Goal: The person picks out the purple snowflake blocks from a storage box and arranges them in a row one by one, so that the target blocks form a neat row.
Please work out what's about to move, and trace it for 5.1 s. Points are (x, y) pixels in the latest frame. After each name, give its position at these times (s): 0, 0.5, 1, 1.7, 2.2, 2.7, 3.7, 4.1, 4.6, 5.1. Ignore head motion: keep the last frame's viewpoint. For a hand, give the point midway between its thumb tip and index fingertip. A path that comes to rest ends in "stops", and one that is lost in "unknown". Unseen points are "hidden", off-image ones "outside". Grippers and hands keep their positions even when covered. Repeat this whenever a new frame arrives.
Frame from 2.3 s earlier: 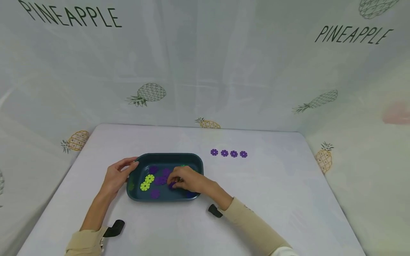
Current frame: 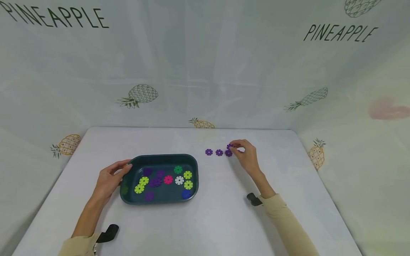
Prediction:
purple snowflake block: (229, 146) (244, 148) (246, 152) hidden hidden (246, 153) stops
right hand: (232, 147) (247, 147) (250, 152) (246, 149) (231, 147) (214, 147) (170, 162) (157, 171) (151, 180) (153, 183)

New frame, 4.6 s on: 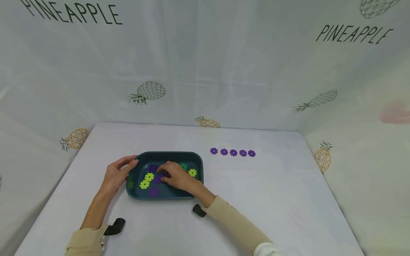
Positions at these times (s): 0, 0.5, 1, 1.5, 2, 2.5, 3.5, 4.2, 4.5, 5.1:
purple snowflake block: (161, 178) (162, 177) (171, 169) (184, 158) (198, 149) (218, 146) (252, 147) (260, 153) stops
right hand: (157, 177) (159, 180) (171, 171) (183, 160) (199, 149) (219, 147) (256, 147) (266, 153) (262, 152) (245, 147)

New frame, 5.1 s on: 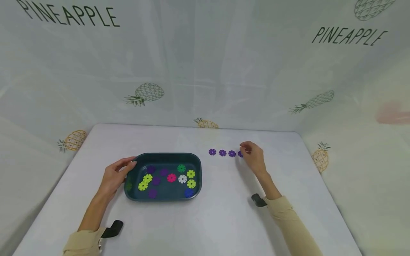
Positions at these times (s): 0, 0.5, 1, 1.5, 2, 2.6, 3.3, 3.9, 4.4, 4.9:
purple snowflake block: (164, 172) (164, 172) (164, 172) (164, 172) (164, 172) (164, 172) (165, 171) (173, 164) (185, 156) (202, 149)
right hand: (243, 148) (224, 148) (204, 150) (184, 156) (166, 164) (159, 171) (161, 173) (171, 167) (184, 159) (203, 149)

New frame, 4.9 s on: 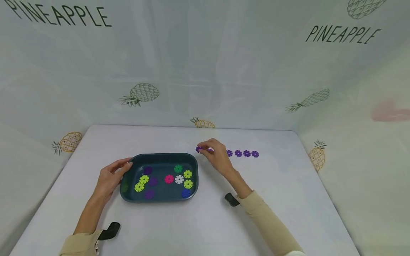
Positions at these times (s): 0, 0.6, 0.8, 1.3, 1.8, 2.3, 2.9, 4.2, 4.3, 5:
purple snowflake block: (199, 149) (221, 146) (228, 146) (245, 146) (259, 149) (263, 154) hidden (262, 154) stops
right hand: (199, 149) (223, 147) (231, 146) (249, 146) (263, 149) (268, 153) (264, 152) (230, 146) (226, 146) (198, 151)

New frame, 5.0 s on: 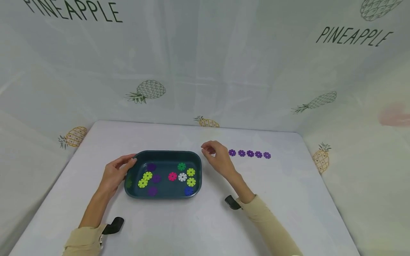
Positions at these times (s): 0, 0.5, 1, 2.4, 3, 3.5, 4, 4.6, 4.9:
purple snowflake block: (156, 179) (156, 179) (156, 179) (161, 175) (178, 162) (193, 152) (210, 147) (231, 143) (241, 143)
right hand: (203, 150) (179, 157) (162, 165) (160, 176) (177, 163) (193, 153) (210, 147) (233, 144) (244, 145)

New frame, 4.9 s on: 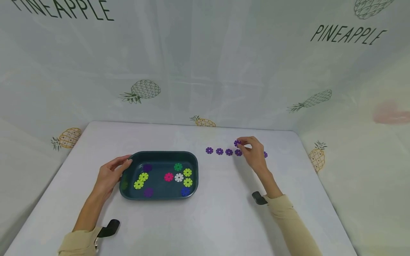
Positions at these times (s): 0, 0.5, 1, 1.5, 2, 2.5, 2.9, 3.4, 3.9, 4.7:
purple snowflake block: (237, 143) (253, 144) (264, 148) (271, 152) stops
right hand: (240, 144) (257, 145) (269, 148) (276, 153) (278, 155) (273, 151) (263, 148) (247, 144) (226, 143) (192, 149)

